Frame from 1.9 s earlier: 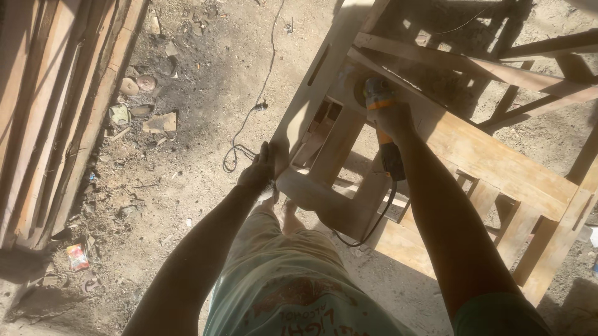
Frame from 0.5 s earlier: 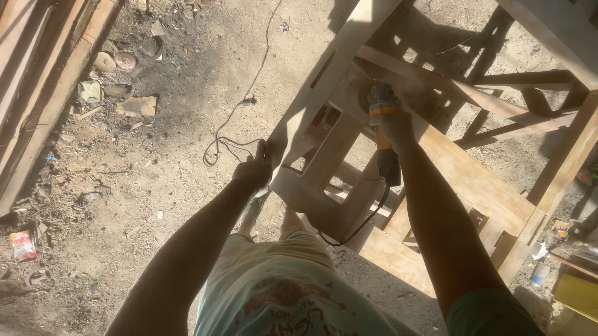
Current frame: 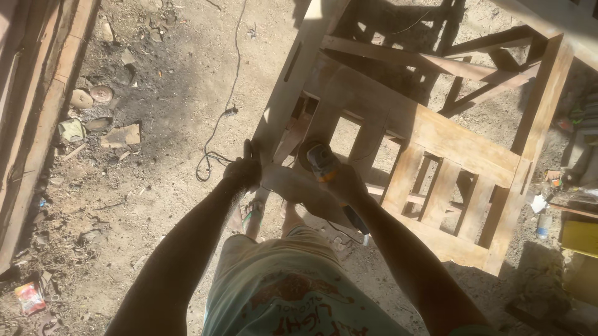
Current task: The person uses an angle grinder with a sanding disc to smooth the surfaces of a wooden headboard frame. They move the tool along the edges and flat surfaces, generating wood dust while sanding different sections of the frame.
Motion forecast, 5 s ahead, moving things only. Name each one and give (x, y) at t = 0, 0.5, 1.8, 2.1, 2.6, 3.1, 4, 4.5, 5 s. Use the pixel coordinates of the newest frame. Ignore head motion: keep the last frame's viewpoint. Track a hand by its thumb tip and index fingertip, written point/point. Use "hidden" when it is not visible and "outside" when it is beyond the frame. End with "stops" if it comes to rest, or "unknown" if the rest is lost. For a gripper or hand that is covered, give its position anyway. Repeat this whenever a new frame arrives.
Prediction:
orange and black angle grinder: (332, 180) (345, 169) (342, 165) (323, 201) (361, 120) (336, 140) (368, 119) (328, 144) (359, 222)
right hand: (323, 187)/(331, 176) (332, 172)/(339, 163) (326, 178)/(336, 173) (322, 199)/(327, 184) (344, 125)/(352, 114) (328, 151)/(335, 138) (351, 124)/(358, 119) (327, 157)/(335, 138) (342, 220)/(349, 209)

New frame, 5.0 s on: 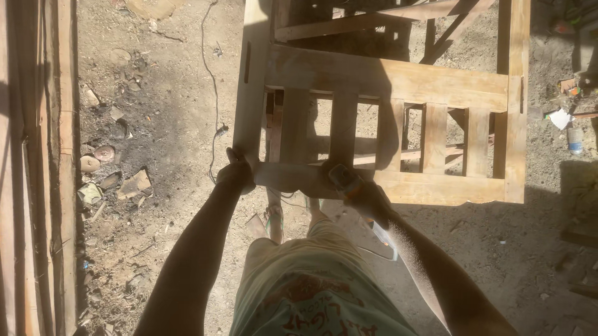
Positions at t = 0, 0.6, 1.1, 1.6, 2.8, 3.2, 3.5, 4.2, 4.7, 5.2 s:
orange and black angle grinder: (357, 196) (382, 109) (372, 90) (361, 136) (360, 182) (368, 177) (371, 180) (373, 174) (384, 104) (361, 138)
left hand: (245, 186)/(232, 152) (265, 189)/(235, 156) (253, 186)/(230, 162) (254, 180)/(235, 156) (260, 183)/(245, 164) (259, 184)/(242, 163) (261, 189)/(241, 163) (261, 191)/(240, 164) stops
right hand: (340, 199)/(344, 187) (367, 118)/(369, 103) (362, 99)/(364, 91) (354, 147)/(358, 135) (357, 184)/(358, 168) (359, 186)/(364, 170) (364, 188)/(369, 172) (367, 181)/(371, 168) (366, 112)/(373, 106) (356, 145)/(359, 134)

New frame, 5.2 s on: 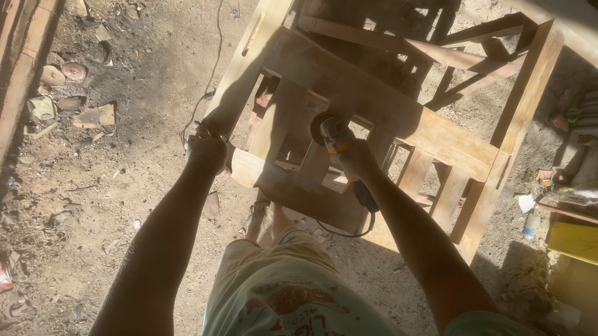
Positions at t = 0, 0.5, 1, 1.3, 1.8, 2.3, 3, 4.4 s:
orange and black angle grinder: (344, 154) (351, 167) (370, 127) (370, 127) (329, 199) (362, 128) (328, 192) (338, 184)
right hand: (335, 159)/(343, 150) (340, 172)/(348, 158) (360, 125)/(367, 115) (354, 133)/(359, 128) (327, 197)/(332, 180) (347, 131)/(351, 125) (321, 195)/(330, 185) (331, 182)/(335, 167)

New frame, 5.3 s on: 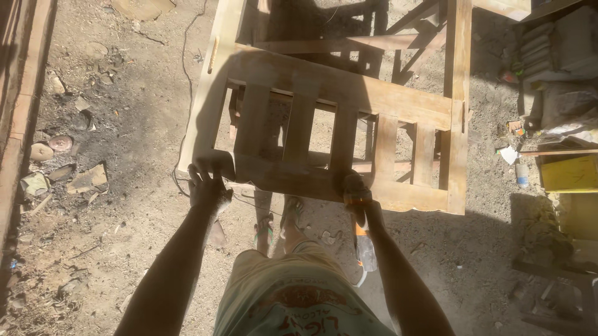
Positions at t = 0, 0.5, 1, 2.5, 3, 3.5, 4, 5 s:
orange and black angle grinder: (359, 212) (362, 178) (383, 124) (380, 113) (380, 111) (369, 155) (371, 146) (362, 165)
left hand: (230, 192)/(211, 161) (244, 199)/(224, 171) (259, 268)/(241, 255) (298, 274)/(281, 269) (280, 266)/(266, 262) (269, 252)/(257, 249) (267, 251)/(256, 248) (264, 255)/(253, 252)
right hand: (350, 201)/(352, 200) (353, 176)/(361, 166) (372, 123)/(373, 113) (368, 104)/(368, 99) (371, 114)/(371, 109) (368, 160)/(369, 152) (368, 148)/(370, 141) (360, 169)/(360, 157)

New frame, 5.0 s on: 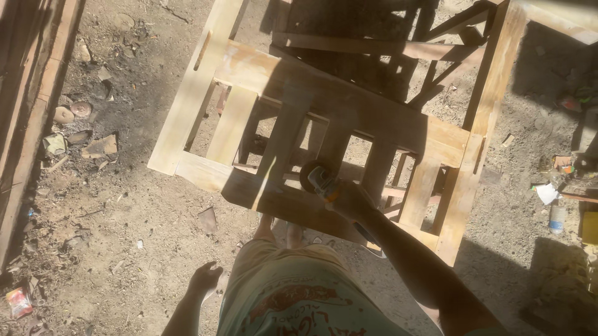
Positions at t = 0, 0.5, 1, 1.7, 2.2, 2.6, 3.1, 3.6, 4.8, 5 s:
orange and black angle grinder: (335, 196) (354, 154) (342, 170) (346, 202) (352, 188) (355, 172) (364, 144) (344, 189) (338, 204) (349, 204)
left hand: (224, 265)/(217, 258) (224, 259)/(217, 251) (218, 265)/(211, 259) (222, 261)/(215, 253) (224, 256)/(217, 248) (224, 258)/(217, 251) (218, 260)/(210, 252) (220, 260)/(214, 253) (233, 252)/(227, 242) (239, 262)/(233, 254)
right hand: (330, 201)/(336, 186) (344, 164)/(354, 156) (334, 178)/(342, 168) (337, 219)/(343, 205) (343, 211)/(349, 197) (348, 185)/(355, 173) (350, 156)/(359, 147) (336, 199)/(343, 181) (334, 222)/(339, 203) (333, 228)/(338, 208)

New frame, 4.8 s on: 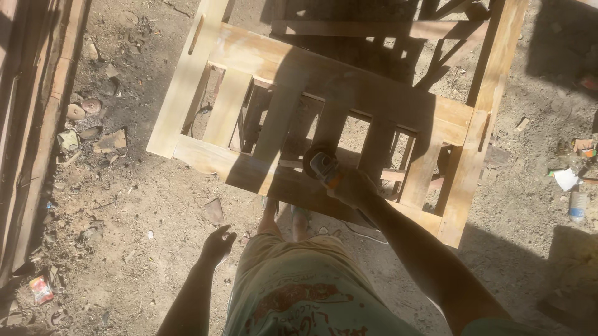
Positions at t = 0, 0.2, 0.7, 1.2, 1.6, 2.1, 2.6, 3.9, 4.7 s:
orange and black angle grinder: (336, 184) (348, 183) (342, 178) (345, 157) (367, 105) (311, 95) (321, 99) (413, 137) (405, 138)
left hand: (235, 235)/(229, 226) (241, 245)/(236, 237) (238, 263)/(231, 256) (231, 248)/(224, 242) (220, 219)/(215, 212) (234, 159)/(234, 162) (329, 143)/(314, 112) (293, 159)/(271, 139) (278, 171)/(248, 152)
right hand: (332, 201)/(337, 182) (331, 208)/(337, 187) (333, 200)/(342, 182) (342, 158)/(352, 147) (347, 113)/(357, 109) (296, 96)/(307, 85) (307, 99)/(321, 100) (407, 135)/(415, 130) (393, 143)/(400, 124)

